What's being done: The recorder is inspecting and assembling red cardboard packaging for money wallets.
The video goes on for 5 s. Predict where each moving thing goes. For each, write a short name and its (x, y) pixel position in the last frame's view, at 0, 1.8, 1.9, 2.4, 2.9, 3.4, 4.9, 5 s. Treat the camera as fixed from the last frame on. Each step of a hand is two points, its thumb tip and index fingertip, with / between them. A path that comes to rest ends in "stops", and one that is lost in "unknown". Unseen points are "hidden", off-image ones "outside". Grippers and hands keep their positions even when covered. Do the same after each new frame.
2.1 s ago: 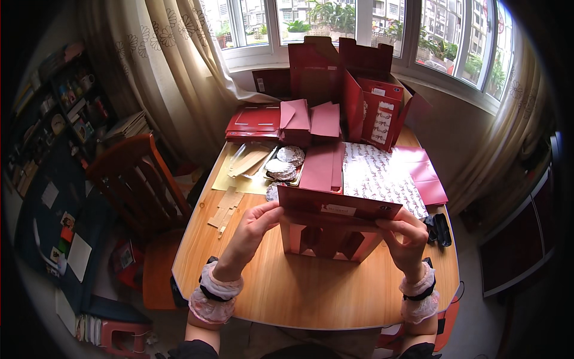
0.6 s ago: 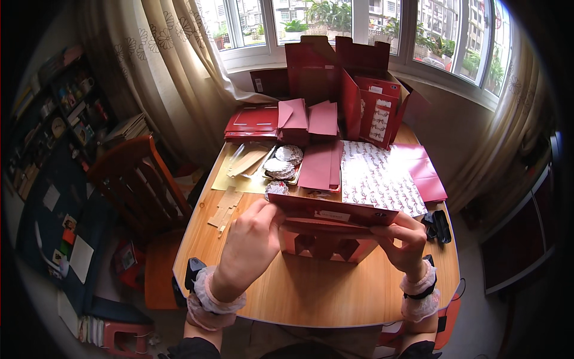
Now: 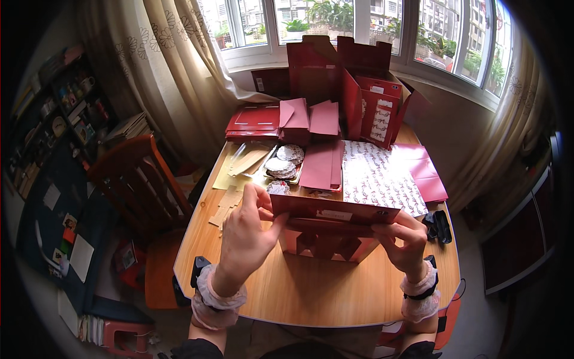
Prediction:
left hand: (282, 215)/(266, 200) (290, 223)/(299, 214) (291, 223)/(300, 214) (298, 226)/(303, 214) (297, 231)/(303, 219) (295, 227)/(300, 215) (286, 228)/(284, 218) (285, 227)/(283, 218)

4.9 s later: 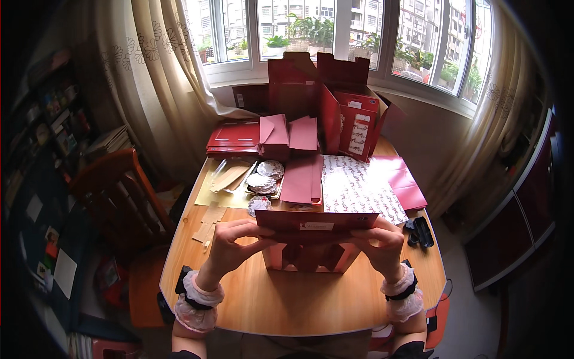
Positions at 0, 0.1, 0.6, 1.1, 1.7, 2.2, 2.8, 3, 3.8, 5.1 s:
left hand: (271, 241)/(269, 231) (270, 240)/(268, 231) (265, 237)/(265, 229) (261, 234)/(262, 228) (264, 240)/(262, 229) (288, 251)/(290, 239) stops
right hand: (349, 239)/(353, 230) (351, 239)/(355, 230) (352, 240)/(354, 232) (353, 239)/(356, 232) (352, 240)/(356, 232) (348, 243)/(351, 238) (337, 247)/(338, 239) (369, 224)/(375, 217) (304, 257)/(304, 243) (361, 241)/(360, 236)

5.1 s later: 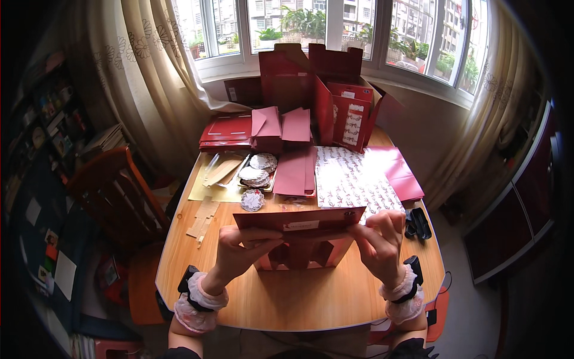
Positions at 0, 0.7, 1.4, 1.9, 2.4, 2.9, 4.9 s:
red cardboard money wallet box with two windows: (300, 240) (299, 241) (300, 239) (301, 240) (300, 239) (305, 259) (305, 275)
left hand: (277, 243)/(279, 234) (276, 243)/(276, 235) (276, 241)/(277, 232) (279, 241)/(279, 234) (278, 240)/(278, 231) (281, 241)/(282, 233) (296, 251)/(282, 248)
right hand: (355, 234)/(354, 229) (336, 240)/(336, 233) (362, 228)/(364, 223) (341, 235)/(342, 228) (357, 229)/(366, 222) (352, 234)/(353, 226) (333, 237)/(331, 235)

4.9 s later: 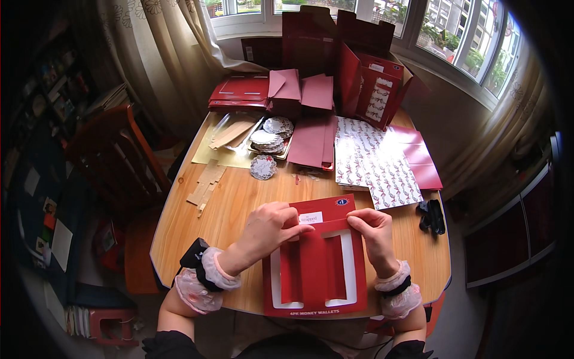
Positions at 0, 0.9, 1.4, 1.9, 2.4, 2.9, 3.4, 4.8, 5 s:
red cardboard money wallet box with two windows: (314, 258) (323, 251) (319, 229) (311, 231) (293, 258) (277, 268) (267, 293) (296, 212) (292, 214)
left hand: (307, 230)/(292, 225) (288, 229)/(291, 217) (282, 198)/(278, 182) (282, 204)/(287, 190) (273, 217)/(287, 211) (266, 221)/(280, 217) (284, 250)/(293, 248) (313, 236)/(311, 219) (314, 238)/(314, 221)
right hand: (349, 218)/(346, 216) (361, 211)/(359, 209) (368, 204)/(366, 200) (377, 202)/(378, 196) (365, 220)/(362, 214) (357, 221)/(350, 217) (339, 241)/(335, 232) (333, 230)/(332, 218) (328, 235)/(326, 225)

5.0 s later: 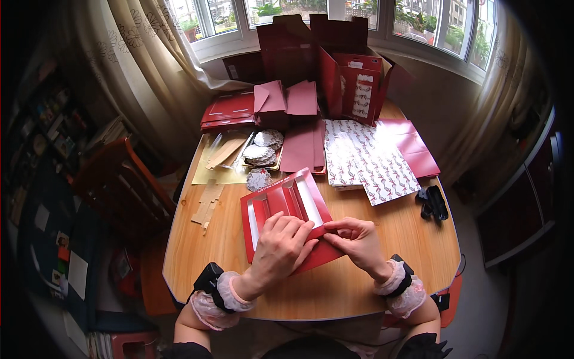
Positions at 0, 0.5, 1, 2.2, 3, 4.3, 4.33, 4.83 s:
right hand: (327, 236)/(324, 227) (325, 239)/(321, 229) (327, 240)/(323, 234) (327, 238)/(322, 235) (327, 240)/(321, 235) (335, 234)/(329, 229) (336, 233)/(330, 228) (340, 228)/(336, 222)

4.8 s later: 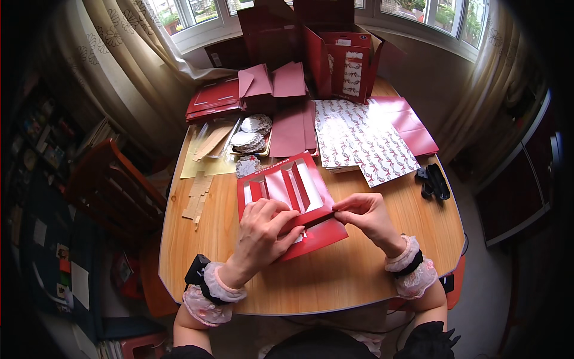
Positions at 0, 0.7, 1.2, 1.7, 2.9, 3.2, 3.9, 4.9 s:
red cardboard money wallet box with two windows: (289, 206) (293, 205) (299, 206) hidden (291, 215) (292, 214) (300, 248) (295, 252)
left hand: (299, 227)/(295, 215) (257, 191)/(257, 191) (233, 182)/(236, 184) (250, 213)/(256, 203) (259, 207)/(264, 200) (254, 191)/(249, 171) (265, 203)/(269, 194) (246, 227)/(250, 230)
right hand: (337, 214)/(333, 207) (344, 204)/(338, 196) (353, 200)/(346, 193) unknown

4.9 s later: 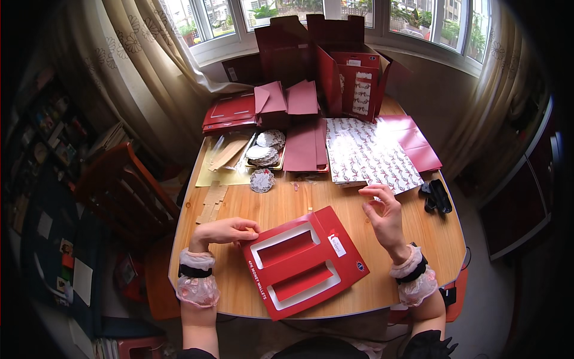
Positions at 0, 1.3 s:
red cardboard money wallet box with two windows: (303, 261) (266, 242)
left hand: (258, 235)/(261, 239) (228, 234)/(223, 220)
right hand: (364, 205)/(361, 193) (352, 222)/(347, 219)

